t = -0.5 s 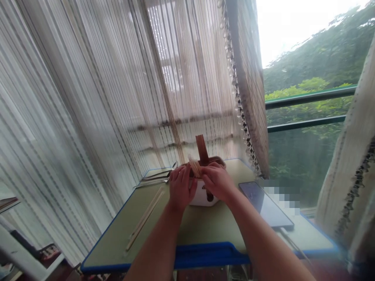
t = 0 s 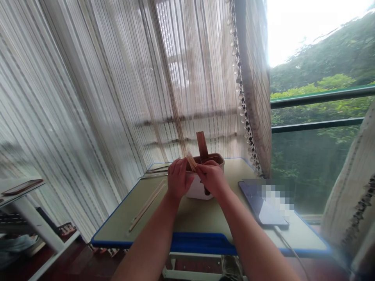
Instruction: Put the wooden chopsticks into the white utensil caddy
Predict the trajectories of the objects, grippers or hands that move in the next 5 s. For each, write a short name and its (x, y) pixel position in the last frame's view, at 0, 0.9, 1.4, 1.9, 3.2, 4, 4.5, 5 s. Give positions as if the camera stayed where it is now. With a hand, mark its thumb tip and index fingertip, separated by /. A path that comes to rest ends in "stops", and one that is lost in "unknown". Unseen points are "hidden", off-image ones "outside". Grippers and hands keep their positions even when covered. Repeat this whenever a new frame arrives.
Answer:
wrapped wooden chopsticks: hidden (194, 162) (230, 155) (203, 154) (185, 168) (195, 164) hidden hidden
left hand: (192, 177)/(186, 159) (193, 174)/(186, 159) (196, 175)/(185, 160) (185, 171)/(175, 158) (183, 173)/(182, 166) (186, 171)/(187, 164) (160, 179)/(155, 173) (147, 199)/(145, 198)
right hand: (197, 168)/(194, 165) (198, 166)/(196, 164) (234, 156)/(235, 157) (217, 154)/(219, 156) (197, 167)/(196, 164) (199, 168)/(200, 167) (175, 200)/(169, 196) (159, 213)/(158, 204)

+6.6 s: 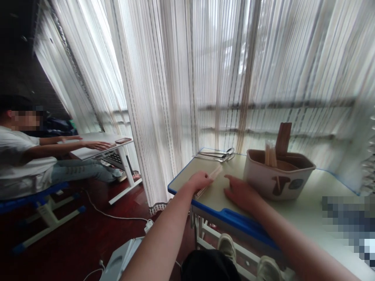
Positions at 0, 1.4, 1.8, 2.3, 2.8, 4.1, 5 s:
wrapped wooden chopsticks: (211, 179) hidden hidden outside outside hidden outside
left hand: (213, 180)/(209, 183) (271, 162)/(268, 163) (285, 151)/(271, 139) (268, 164)/(267, 155) (270, 164)/(268, 152) (277, 164)/(275, 165) (256, 157)/(248, 153)
right hand: (228, 189)/(224, 176) (279, 150)/(274, 148) (361, 124)/(345, 125) (293, 151)/(287, 152) (290, 161)/(285, 157) (284, 188)/(272, 182) (303, 170)/(296, 164)

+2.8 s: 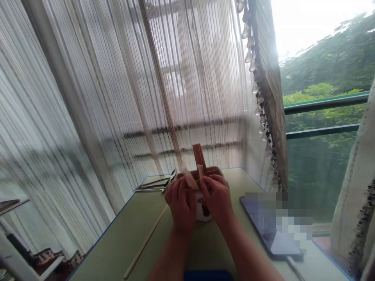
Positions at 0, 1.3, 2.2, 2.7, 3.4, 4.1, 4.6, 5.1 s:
wrapped wooden chopsticks: (200, 175) (185, 214) (210, 179) (197, 163) (193, 187) hidden hidden hidden
wrapped wooden chopsticks: (146, 240) (146, 240) (146, 240) (146, 240) (146, 240) (144, 236) (151, 228) (157, 227)
left hand: (190, 191)/(185, 179) (187, 195)/(190, 194) (174, 190)/(169, 185) (189, 193)/(187, 184) (188, 195)/(184, 184) (134, 244)/(139, 241) (144, 238)/(148, 234) (149, 243)/(155, 227)
right hand: (203, 183)/(200, 178) (192, 228)/(178, 227) (208, 193)/(203, 188) (203, 182)/(200, 181) (201, 190)/(197, 187) (175, 238)/(177, 234) (161, 238)/(164, 221) (161, 226)/(162, 228)

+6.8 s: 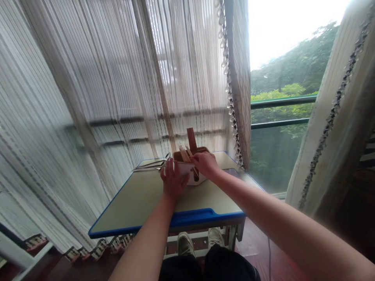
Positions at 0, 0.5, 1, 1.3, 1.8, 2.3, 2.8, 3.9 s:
bunch of light wooden chopsticks: (185, 155) (185, 155) (185, 155) (183, 153) (183, 154) (184, 154) (189, 147) (171, 116)
left hand: (188, 175)/(176, 161) (188, 174)/(177, 160) (186, 173)/(174, 160) (185, 172)/(173, 159) (183, 172)/(173, 160) (183, 172)/(173, 160) (182, 172)/(173, 160) (179, 171)/(169, 160)
right hand: (192, 157)/(192, 159) (190, 152)/(189, 151) (188, 158)/(186, 159) (189, 159)/(188, 155) (187, 160)/(186, 156) (187, 157)/(186, 157) (190, 149)/(191, 153) (170, 108)/(170, 112)

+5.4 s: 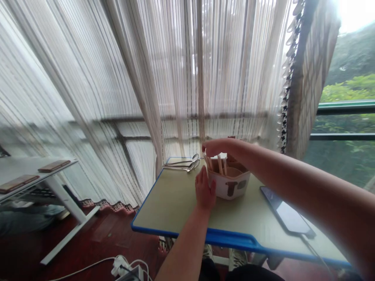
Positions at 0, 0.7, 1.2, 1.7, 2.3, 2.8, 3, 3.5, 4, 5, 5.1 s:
bunch of light wooden chopsticks: hidden (218, 160) (221, 166) (216, 162) (210, 158) (212, 161) (212, 160) (214, 163) stops
perforated metal ladle: (179, 168) (179, 168) (179, 168) (179, 168) (179, 168) (179, 168) (179, 168) (179, 168) (179, 168) (184, 172) (185, 172)
left hand: (213, 180)/(206, 167) (211, 158)/(211, 160) (215, 157)/(213, 161) (217, 157)/(216, 158) (218, 160)/(216, 157) (216, 155)/(214, 160) (216, 157)/(214, 158) (186, 159)/(186, 160) (167, 174)/(168, 167) (173, 175)/(176, 171) (173, 175)/(176, 174)

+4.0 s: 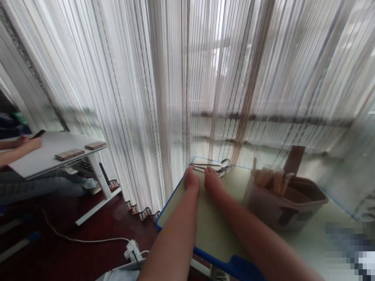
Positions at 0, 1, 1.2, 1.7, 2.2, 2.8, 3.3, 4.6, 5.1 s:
perforated metal ladle: (208, 170) (214, 176) (215, 177) (216, 177) (233, 197) hidden hidden (374, 205) outside
left hand: (195, 174)/(196, 167) (201, 177)/(204, 174) (201, 178)/(203, 176) (201, 180)/(201, 177) (209, 213)/(211, 210) unknown
right hand: (209, 177)/(205, 170) (212, 174)/(212, 174) (212, 175)/(212, 173) (209, 182)/(209, 178) unknown

